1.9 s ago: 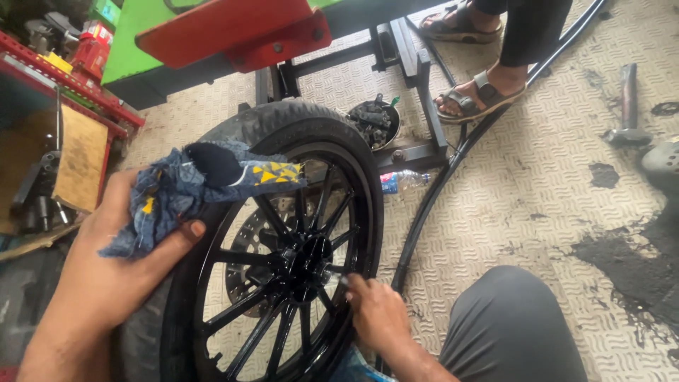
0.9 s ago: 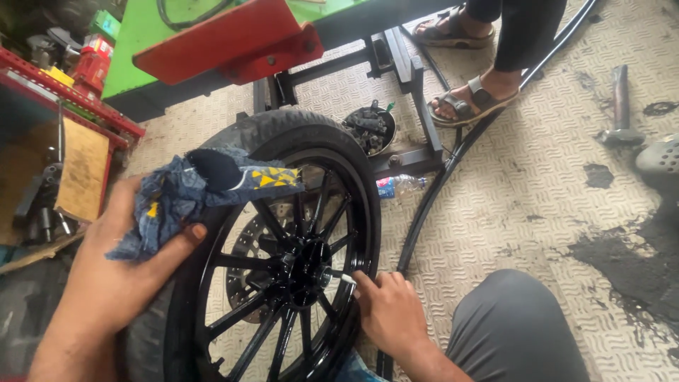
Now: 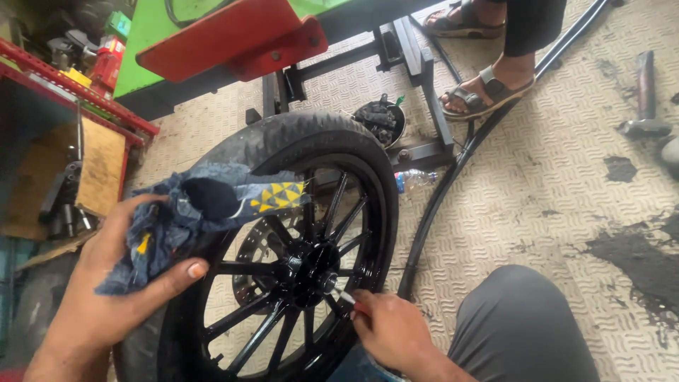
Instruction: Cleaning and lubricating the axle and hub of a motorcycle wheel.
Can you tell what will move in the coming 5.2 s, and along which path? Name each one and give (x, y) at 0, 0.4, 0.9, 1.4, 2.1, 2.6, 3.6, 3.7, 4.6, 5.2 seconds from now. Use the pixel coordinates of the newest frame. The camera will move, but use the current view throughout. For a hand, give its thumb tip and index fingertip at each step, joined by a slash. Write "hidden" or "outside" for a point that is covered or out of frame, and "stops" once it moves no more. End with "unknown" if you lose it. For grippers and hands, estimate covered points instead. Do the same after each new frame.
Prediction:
black motorcycle wheel with tire: (297, 272) (303, 278) (305, 280) (310, 281) (271, 302) (268, 279) (216, 322) (252, 304) (321, 221) (275, 321)
blue rag with yellow triangles: (189, 220) (171, 258) (173, 261) (194, 237) (215, 214) (207, 209) (197, 177) (206, 162) (268, 308) (153, 271)
small red-handled brush: (353, 302) (338, 325) (344, 329) (348, 327) (441, 249) (416, 266) (319, 355) (308, 365) (313, 315) (353, 266)
left hand: (202, 269)/(164, 208) (173, 305)/(144, 239) (174, 308)/(143, 245) (196, 280)/(167, 225) (226, 238)/(185, 196) (226, 225)/(193, 194) (124, 162)/(147, 144) (123, 145)/(149, 131) (279, 329)/(275, 314) (205, 324)/(158, 236)
right hand: (357, 315)/(356, 296) (340, 347)/(344, 333) (343, 351)/(348, 338) (340, 350)/(348, 343) (449, 251)/(441, 252) (425, 278)/(425, 268) unknown

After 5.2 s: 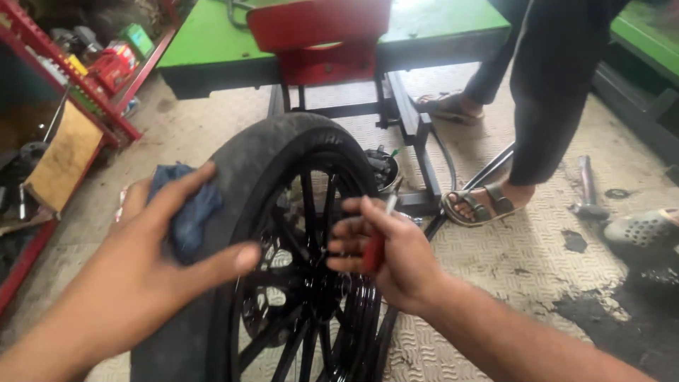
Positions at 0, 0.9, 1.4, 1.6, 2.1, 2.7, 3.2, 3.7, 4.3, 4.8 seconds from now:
black motorcycle wheel with tire: (297, 281) (274, 321) (281, 299) (275, 300) (265, 304) (261, 309) (265, 314) (274, 314) (282, 312) (287, 308)
blue rag with yellow triangles: (189, 207) (70, 266) (168, 171) (187, 177) (198, 184) (196, 194) (192, 202) (173, 203) (161, 197) (149, 186)
small red-handled brush: (380, 233) (348, 381) (355, 300) (356, 287) (352, 296) (349, 295) (353, 311) (350, 324) (357, 320) (351, 324)
left hand: (231, 270)/(197, 179) (166, 329)/(88, 231) (217, 222)/(195, 154) (231, 215)/(214, 153) (235, 219)/(237, 161) (235, 225)/(242, 164) (236, 255)/(229, 168) (216, 268)/(213, 177) (206, 273)/(205, 181) (197, 268)/(186, 174)
right hand: (363, 202)/(339, 209) outside (371, 312)/(359, 289) (373, 304)/(360, 285) (368, 311)/(364, 293) (364, 310)/(355, 294) (363, 320)/(356, 309) (364, 334)/(360, 318) (367, 327)/(357, 315) (362, 332)/(355, 318)

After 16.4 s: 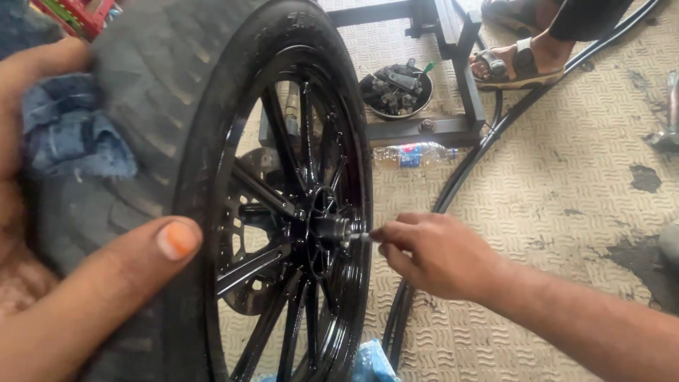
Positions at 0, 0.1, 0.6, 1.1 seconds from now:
blue rag with yellow triangles: hidden (67, 118) (77, 127) (69, 128)
right hand: (380, 251)/(369, 247) (388, 250)/(383, 242) (390, 258)/(386, 242) (393, 244)/(388, 228)

